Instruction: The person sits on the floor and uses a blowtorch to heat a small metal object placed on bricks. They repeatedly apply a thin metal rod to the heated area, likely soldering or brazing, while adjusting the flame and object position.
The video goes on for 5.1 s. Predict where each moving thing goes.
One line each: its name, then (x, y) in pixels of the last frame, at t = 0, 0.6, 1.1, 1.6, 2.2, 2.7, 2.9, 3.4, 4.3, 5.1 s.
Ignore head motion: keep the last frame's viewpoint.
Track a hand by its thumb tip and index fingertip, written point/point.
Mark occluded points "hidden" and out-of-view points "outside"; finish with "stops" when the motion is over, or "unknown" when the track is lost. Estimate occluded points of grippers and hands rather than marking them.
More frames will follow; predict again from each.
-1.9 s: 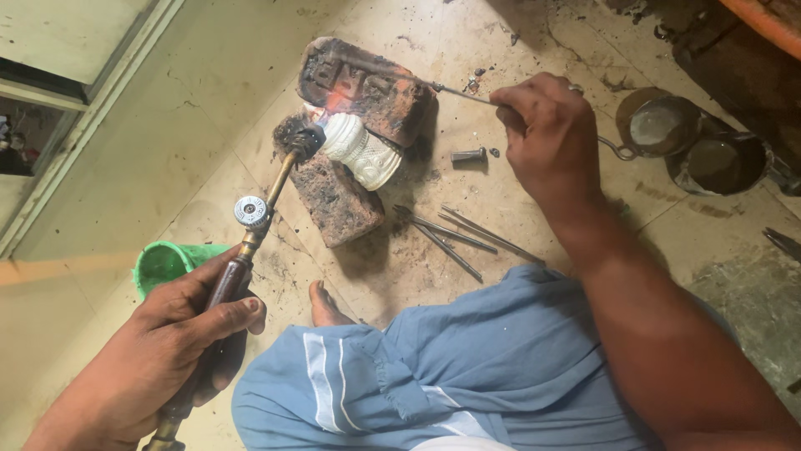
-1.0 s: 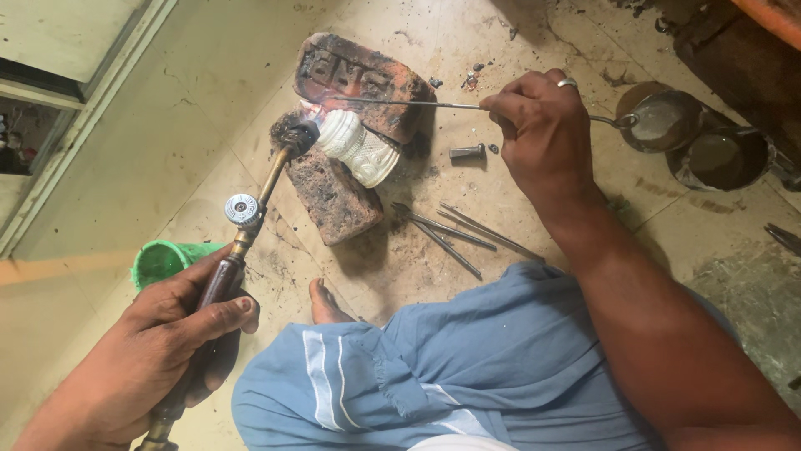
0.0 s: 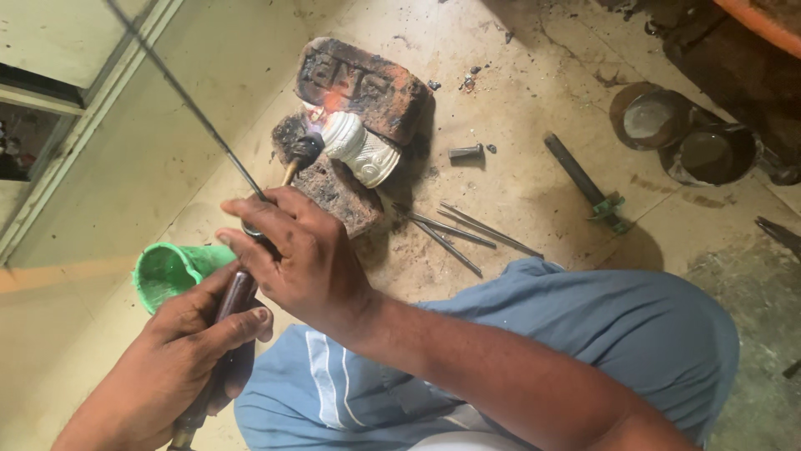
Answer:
brass blowtorch with brown handle: (248, 261) (248, 264) (263, 257) (223, 298) (218, 294) (251, 265) (259, 264) (273, 260) stops
long thin metal rod with loop end: (232, 157) (241, 164) (259, 156) (213, 201) (210, 199) (415, 117) (477, 93) (496, 109) (490, 111) (485, 117)
left hand: (262, 321)/(265, 296) (260, 322)/(267, 300) (270, 314)/(276, 280) (232, 356)/(243, 316) (229, 354)/(237, 332) (252, 339)/(253, 288) (261, 332)/(264, 283) (281, 323)/(287, 279) stops
right hand: (225, 239)/(229, 205) (237, 247)/(233, 196) (254, 236)/(251, 206) (213, 282)/(199, 246) (207, 277)/(199, 245) (369, 168)/(363, 128) (503, 105)/(488, 94) (522, 117)/(501, 105) (510, 115)/(493, 108) (502, 119)/(489, 114)

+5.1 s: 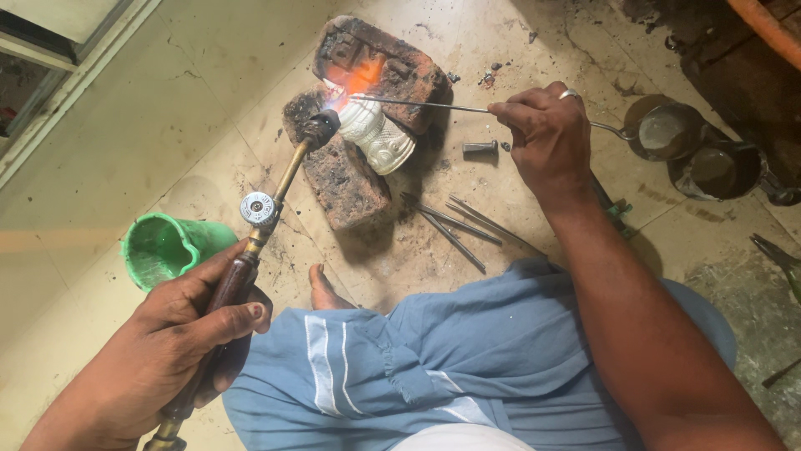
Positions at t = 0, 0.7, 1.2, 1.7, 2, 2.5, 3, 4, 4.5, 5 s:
brass blowtorch with brown handle: (254, 246) (255, 248) (256, 248) (255, 244) (267, 251) (265, 249) (264, 276) (256, 256) stops
long thin metal rod with loop end: (488, 111) (486, 112) (487, 111) (484, 114) (486, 124) (510, 79) (504, 71) stops
left hand: (259, 315)/(262, 267) (260, 316)/(264, 264) (262, 317)/(263, 261) (259, 309)/(261, 256) (275, 317)/(278, 270) (269, 320)/(271, 268) (258, 349)/(257, 295) (260, 324)/(265, 276) (262, 325)/(269, 285) (262, 323)/(266, 278)
right hand: (505, 116)/(492, 109) (503, 114)/(490, 110) (504, 113)/(493, 110) (502, 118)/(489, 112) (503, 127)/(491, 121) (528, 78)/(518, 88) (530, 68)/(499, 80) (519, 72)/(493, 84) stops

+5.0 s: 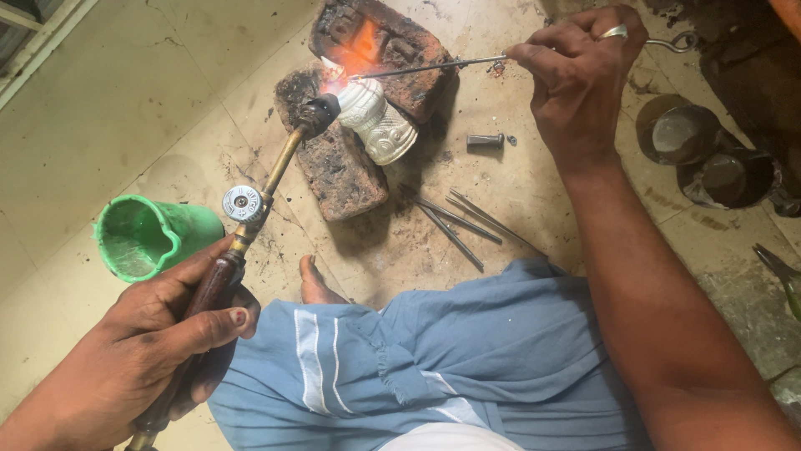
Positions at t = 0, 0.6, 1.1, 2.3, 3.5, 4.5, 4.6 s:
left hand: (244, 319)/(250, 267) (236, 323)/(233, 265) (239, 334)/(239, 272) (245, 330)/(250, 268) (231, 336)/(230, 270) (238, 332)/(235, 273) (241, 332)/(236, 275)
right hand: (539, 52)/(508, 64) (540, 50)/(508, 63) (535, 50)/(508, 64) (530, 51)/(514, 62) (523, 53)/(513, 59) (531, 46)/(513, 62) (531, 46)/(513, 62)

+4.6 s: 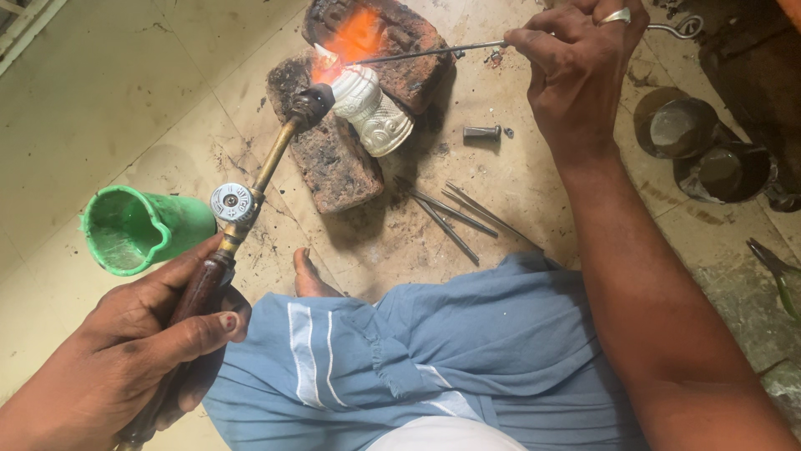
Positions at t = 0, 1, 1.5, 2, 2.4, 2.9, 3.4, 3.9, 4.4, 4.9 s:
brass blowtorch with brown handle: (228, 246) (263, 289) (226, 256) stops
left hand: (234, 325)/(229, 267) (236, 385)/(249, 301) (220, 345)/(224, 274) (230, 337)/(230, 274) (228, 339)/(229, 276) (224, 338)/(230, 273) (227, 337)/(226, 275) (229, 339)/(233, 272) stops
right hand: (530, 38)/(511, 54) (544, 29)/(521, 47) (538, 33)/(511, 55) (532, 33)/(507, 57) stops

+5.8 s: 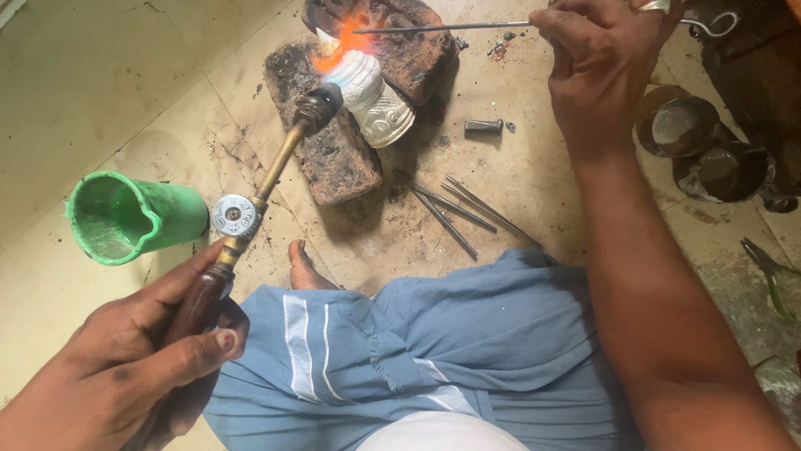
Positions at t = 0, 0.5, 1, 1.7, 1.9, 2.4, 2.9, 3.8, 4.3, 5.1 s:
brass blowtorch with brown handle: (230, 254) (165, 272) (164, 323) (307, 327) (283, 320) (275, 333) (262, 215) (275, 182) (287, 186) (309, 198)
long thin metal rod with loop end: (536, 24) (557, 17) (407, 215) (381, 245) stops
long metal tweezers: (493, 212) (493, 212) (493, 212) (493, 212) (493, 212) (493, 212) (503, 199) (415, 136) (416, 138) (432, 141)
left hand: (216, 348)/(223, 273) (170, 364)/(158, 268) (182, 388)/(170, 328) (305, 366)/(292, 320) (319, 382)/(307, 340) (300, 355)/(286, 315) (287, 262)/(286, 236) (291, 233)/(291, 218) (299, 242)/(302, 208) (322, 254)/(318, 204)
right hand: (565, 25)/(533, 33) (589, 25)/(566, 23) (446, 258)/(438, 236) (327, 365)/(306, 322) (239, 404)/(188, 384) (289, 368)/(280, 328) (525, 207)/(522, 198) (425, 165)/(429, 136) (429, 165)/(429, 138) (443, 168)/(443, 141)

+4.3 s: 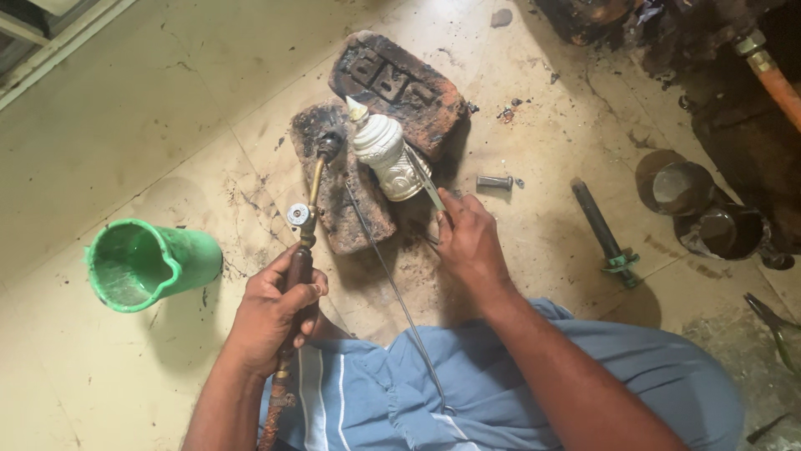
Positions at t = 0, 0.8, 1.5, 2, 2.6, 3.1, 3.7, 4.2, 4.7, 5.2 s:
brass blowtorch with brown handle: (307, 236) (327, 247) (350, 277) (355, 275) (297, 355) (291, 362) (367, 309) (350, 275) (343, 232) (347, 219)
ornate silver vessel with pointed top: (389, 155) (393, 160) (409, 186) (412, 195) (412, 195) (412, 195) (412, 195) (407, 184) stops
long metal tweezers: (431, 190) (444, 194) (459, 225) (480, 237) (509, 205) (515, 192) (466, 177) (447, 189) (436, 186) (434, 194)
left hand: (316, 290)/(319, 256) (338, 303)/(334, 251) (361, 332)/(355, 280) (367, 329)/(358, 275) (310, 409)/(306, 354) (306, 412)/(299, 358) (377, 368)/(364, 314) (367, 333)/(348, 281) (362, 289)/(353, 238) (364, 276)/(359, 227)
right hand: (441, 215)/(442, 190) (454, 218)/(455, 193) (464, 239)/(465, 216) (484, 242)/(484, 221) (534, 217)/(525, 192) (541, 205)/(532, 182) (474, 187)/(468, 161) (455, 202)/(447, 177) (443, 201)/(437, 178) (434, 205)/(433, 183)

